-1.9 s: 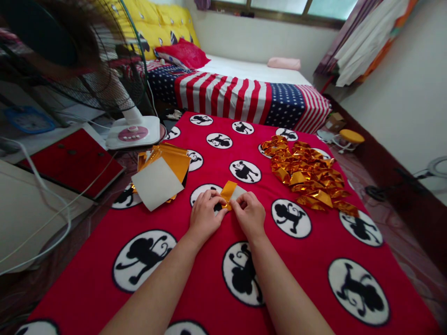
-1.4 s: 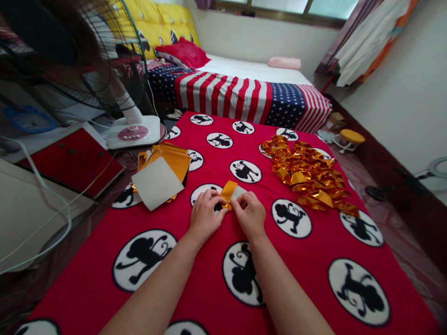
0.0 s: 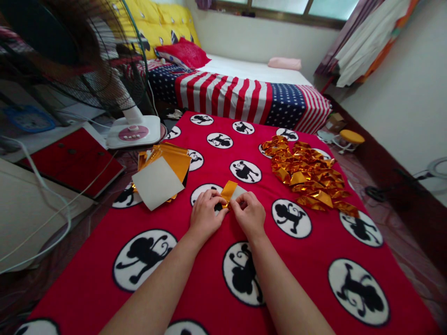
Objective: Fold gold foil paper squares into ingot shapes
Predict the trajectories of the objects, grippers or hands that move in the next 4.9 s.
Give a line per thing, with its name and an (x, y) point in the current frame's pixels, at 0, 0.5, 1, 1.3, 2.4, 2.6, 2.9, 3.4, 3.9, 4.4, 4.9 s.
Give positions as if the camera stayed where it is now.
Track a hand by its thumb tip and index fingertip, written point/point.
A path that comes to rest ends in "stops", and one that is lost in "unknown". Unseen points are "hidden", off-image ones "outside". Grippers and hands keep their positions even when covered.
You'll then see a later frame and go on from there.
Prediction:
partly folded gold foil paper: (231, 195) (231, 194) (231, 195) (232, 195) (238, 206) (233, 205) (227, 215) (227, 222) (225, 216) (229, 208) (228, 205)
left hand: (225, 208)/(226, 205) (226, 208)/(225, 205) (225, 208)/(225, 205) (225, 208)/(225, 204) (226, 212)/(226, 201) (222, 202)/(222, 195) (225, 199)/(226, 200) (227, 205)/(225, 207) (227, 200)/(225, 199) (236, 195)/(241, 191) (226, 214)/(229, 217)
right hand: (233, 200)/(237, 206) (236, 206)/(235, 204) (237, 200)/(238, 200) (240, 195)/(244, 189) (249, 193)/(248, 201) (248, 195)/(247, 204) (239, 201)/(241, 207) (231, 203)/(231, 208) (239, 208)/(234, 203) (242, 213)/(234, 211) (235, 217)/(229, 216)

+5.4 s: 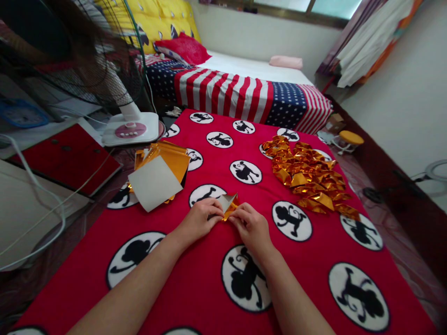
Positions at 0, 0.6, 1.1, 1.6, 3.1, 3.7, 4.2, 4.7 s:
left hand: (223, 216)/(227, 220) (220, 216)/(226, 220) (223, 214)/(224, 219) (221, 216)/(221, 222) (226, 214)/(230, 212) (225, 214)/(228, 213) (222, 197)/(223, 194) (210, 206)/(212, 197)
right hand: (231, 216)/(228, 219) (231, 212)/(230, 215) (233, 213)/(231, 212) (232, 211)/(232, 211) (240, 213)/(237, 214) (238, 213)/(234, 214) (235, 217)/(229, 214) (233, 216)/(227, 214)

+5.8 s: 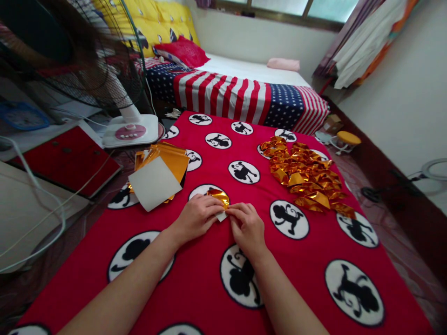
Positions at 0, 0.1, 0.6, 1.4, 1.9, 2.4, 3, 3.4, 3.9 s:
left hand: (217, 215)/(225, 213) (219, 215)/(225, 213) (222, 211)/(223, 214) (219, 210)/(219, 214) (219, 209)/(218, 212) (218, 209)/(218, 207) (219, 209)/(219, 207) stops

